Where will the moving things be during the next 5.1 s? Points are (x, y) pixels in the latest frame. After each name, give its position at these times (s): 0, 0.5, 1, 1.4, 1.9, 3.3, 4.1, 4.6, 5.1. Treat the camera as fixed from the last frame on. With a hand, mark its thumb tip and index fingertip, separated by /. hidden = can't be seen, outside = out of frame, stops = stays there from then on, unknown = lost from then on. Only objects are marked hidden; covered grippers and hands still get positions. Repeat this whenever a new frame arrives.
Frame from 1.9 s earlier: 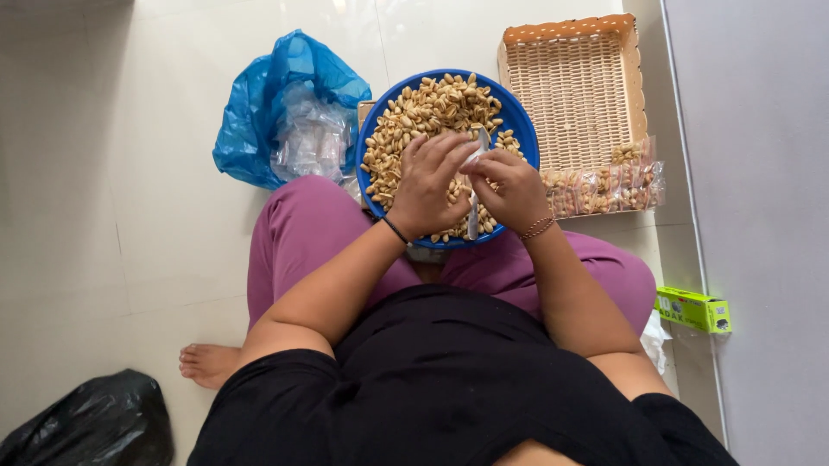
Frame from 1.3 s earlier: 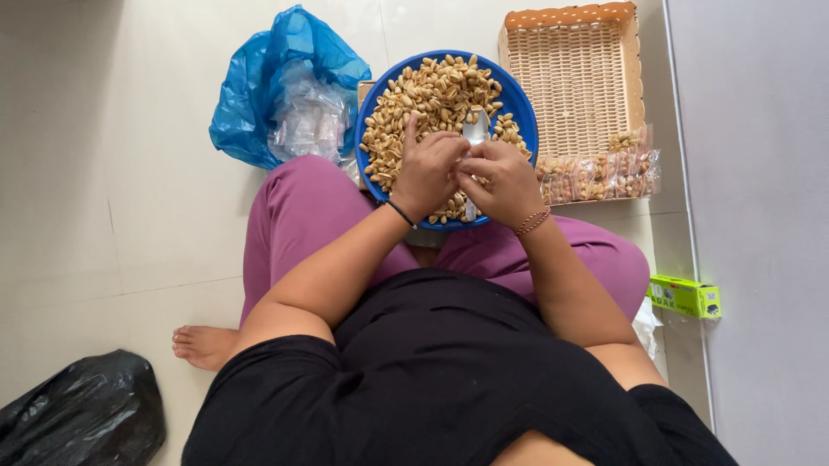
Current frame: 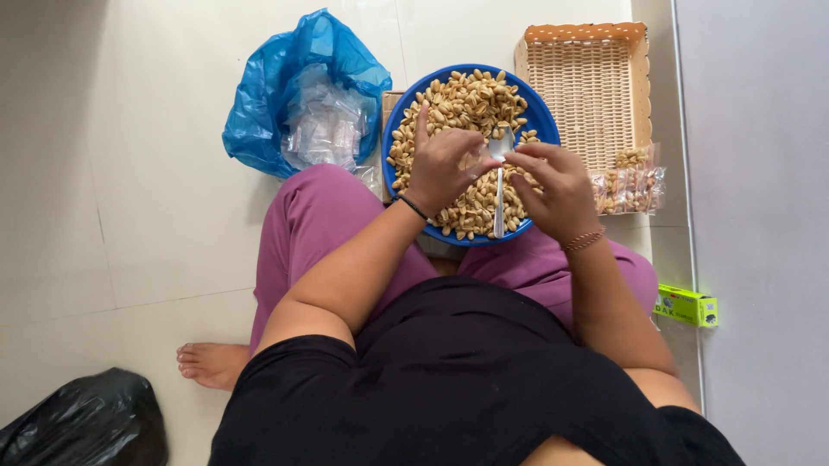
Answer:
metal spoon: (500, 184) (500, 184) (500, 184) (500, 184) (506, 184) (530, 172) (574, 157) (550, 154) (540, 161)
small clear plastic pouch: (474, 160) (459, 147) (454, 146) (459, 145) (455, 152) (456, 151) (458, 150) (469, 160) (484, 164)
left hand: (500, 159)/(480, 147) (487, 153)/(466, 143) (484, 148)/(462, 136) (485, 152)/(462, 141) (486, 153)/(463, 149) (484, 148)/(469, 136) (483, 143)/(468, 142) (482, 153)/(478, 142) (475, 168)/(484, 150)
right hand: (514, 176)/(505, 157) (560, 94)/(568, 105) (558, 159)/(538, 152) (496, 246)/(488, 223) (517, 232)/(508, 221) (597, 164)/(577, 168) (671, 147)/(641, 152) (622, 143)/(598, 154) (568, 154)/(549, 167)

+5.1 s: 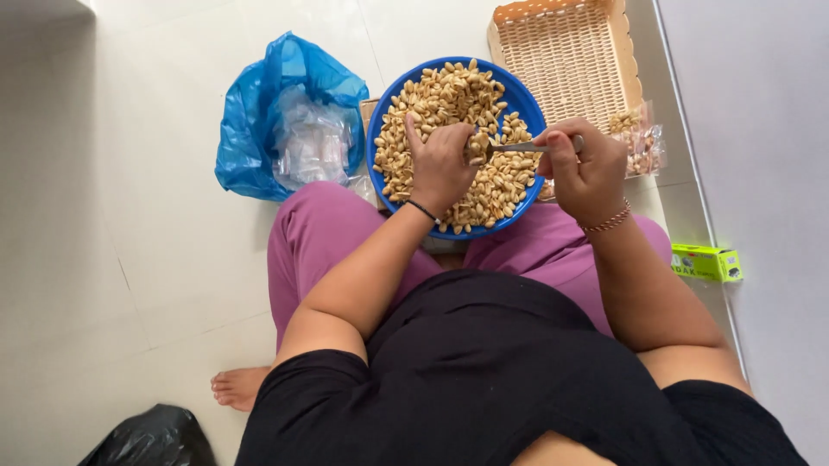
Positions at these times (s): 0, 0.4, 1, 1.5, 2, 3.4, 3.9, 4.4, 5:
metal spoon: (516, 148) (519, 157) (532, 160) (536, 170) (563, 144) (527, 144) (521, 153) (502, 166) (525, 128)
small clear plastic pouch: (475, 149) (475, 149) (469, 148) (467, 150) (449, 141) (465, 146) stops
left hand: (467, 154)/(473, 135) (472, 154)/(474, 137) (476, 148)/(470, 140) (488, 144)/(471, 137) (474, 136)/(453, 124) (470, 140)/(463, 129) (476, 143)/(464, 130) (464, 148)/(467, 132) (478, 141)/(465, 136)
right hand: (554, 129)/(537, 145) (541, 161)/(526, 154) (555, 182)/(535, 170) (552, 194)/(534, 181) (604, 139)/(582, 143) (584, 138)/(567, 142) (576, 162)/(562, 162) (541, 171)/(527, 170) (580, 98)/(562, 109)

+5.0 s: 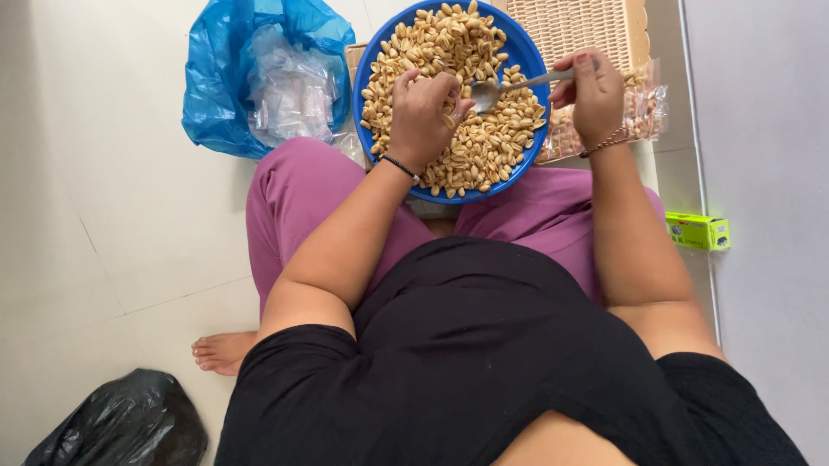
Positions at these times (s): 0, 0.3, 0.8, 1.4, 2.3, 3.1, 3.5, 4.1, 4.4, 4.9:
metal spoon: (522, 84) (535, 89) (548, 87) (538, 104) (527, 115) stops
small clear plastic pouch: (452, 106) (452, 110) (457, 104) (453, 104) (474, 118) (489, 106) (488, 105) (491, 103) stops
left hand: (471, 99)/(457, 93) (469, 100)/(458, 92) (472, 107)/(458, 86) (470, 105)/(459, 83) (477, 135)/(483, 90) (490, 124)/(495, 93) (483, 122)/(489, 101) (474, 114)/(481, 114) (478, 115)/(485, 114) (493, 119)/(490, 105)
right hand: (582, 52)/(562, 65) (605, 63)/(583, 72) (626, 71)/(599, 80) (601, 94)/(582, 96) (479, 134)/(469, 129) (502, 105)/(500, 99) (496, 123)/(503, 96) (487, 125)/(491, 117) (490, 125)/(497, 128) (501, 116)/(505, 105)

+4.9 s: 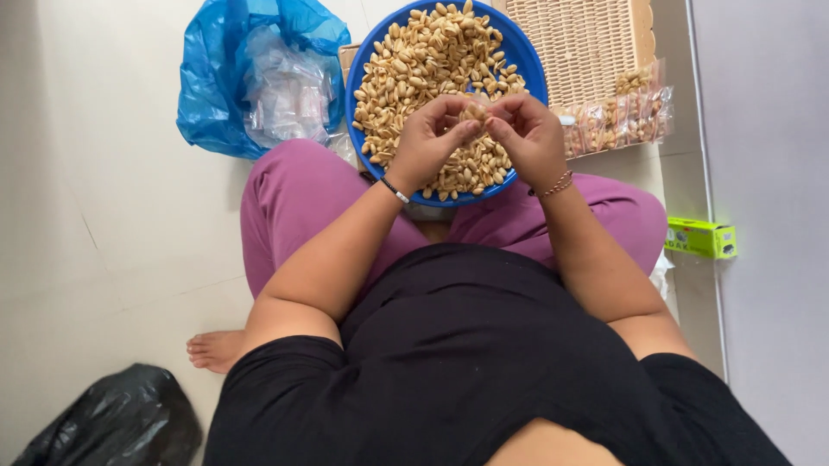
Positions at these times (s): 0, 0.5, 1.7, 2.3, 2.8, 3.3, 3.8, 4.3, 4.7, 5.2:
small clear plastic pouch: (475, 111) (497, 119) (508, 125) (655, 83) (653, 77) (626, 87) stops
small clear plastic pouch: hidden hidden hidden hidden hidden hidden hidden (263, 82) (353, 56) (463, 84)
left hand: (478, 123)/(474, 108) (491, 139)/(485, 102) (490, 147)/(490, 122) (390, 71)/(386, 56) (364, 52)/(360, 40) (270, 68)/(250, 60) (265, 92)/(265, 95) (246, 84)/(251, 83) (319, 43)/(320, 35) (450, 79)/(431, 39)
right hand: (487, 120)/(491, 108) (497, 114)/(500, 96) (493, 130)/(496, 113) (646, 76)/(659, 77) (656, 73)/(667, 67) (663, 60)/(668, 52) (649, 58)/(651, 53) (649, 60)/(650, 54) (586, 54)/(574, 55) (489, 98)/(491, 100)

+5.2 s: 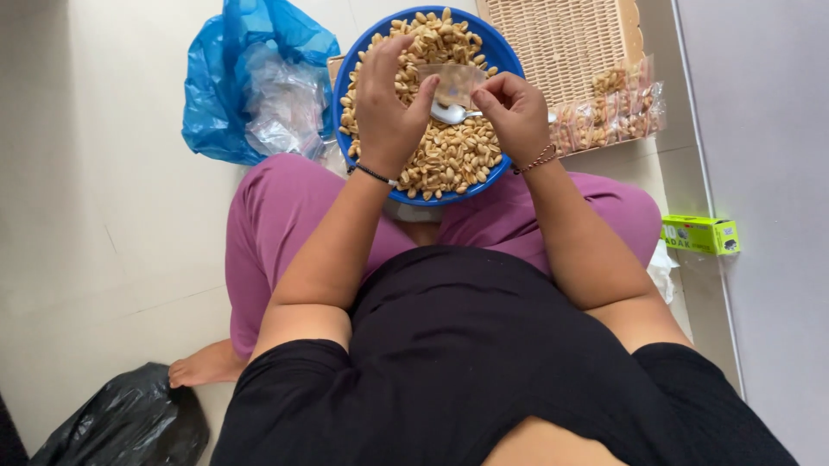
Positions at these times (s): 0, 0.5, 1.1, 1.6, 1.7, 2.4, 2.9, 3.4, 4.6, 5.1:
metal spoon: (482, 114) (482, 114) (482, 114) (482, 114) (482, 114) (482, 114) (473, 116) (522, 83) (575, 65) (547, 85)
small clear plastic pouch: (449, 84) (450, 88) (453, 101) (437, 105) (441, 100) (440, 110) (383, 94) (375, 90) (450, 101) (457, 102)
left hand: (433, 78)/(412, 39) (448, 104)/(448, 107) (442, 112)/(435, 118) (443, 108)/(434, 98) (451, 118)/(445, 58) (442, 112)/(444, 100) (420, 86)/(406, 87) (406, 77)/(394, 76) (460, 97)/(452, 98) (463, 107)/(458, 98)
right hand: (476, 96)/(478, 98) (458, 110)/(467, 116) (471, 102)/(474, 100) (454, 116)/(454, 111) (454, 114)/(455, 110) (440, 127)/(433, 115) (529, 123)/(535, 102) (575, 62)/(554, 69) (668, 28)/(633, 38) (606, 61)/(585, 63)

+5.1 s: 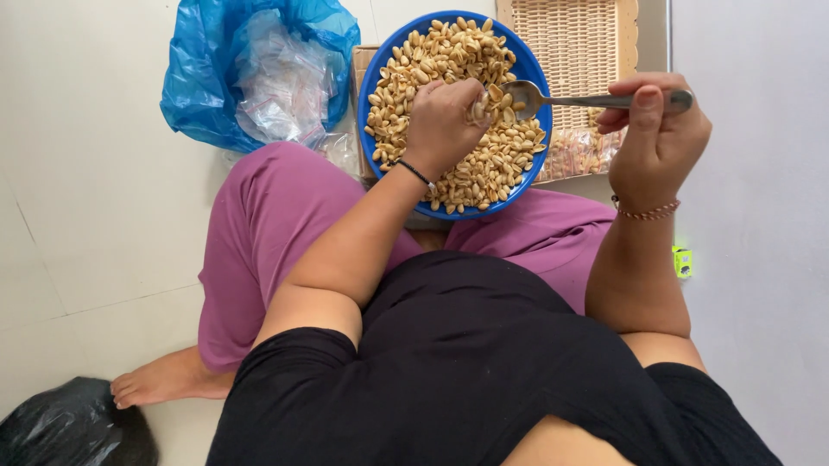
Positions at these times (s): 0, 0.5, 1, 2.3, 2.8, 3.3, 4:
metal spoon: (583, 101) (585, 114) (571, 122) (554, 116) (587, 101) (575, 116) (538, 131)
left hand: (484, 112)/(481, 102) (503, 115)/(486, 100) (503, 116)/(485, 103) (491, 107)/(472, 111) (481, 117)/(470, 112) (495, 116)/(478, 106) (493, 117)/(480, 108)
right hand: (652, 87)/(621, 87) (659, 125)/(633, 114) (618, 133)/(606, 125) (605, 99)/(588, 104) (664, 81)/(636, 89) (637, 111)/(617, 109) (576, 139)/(570, 132)

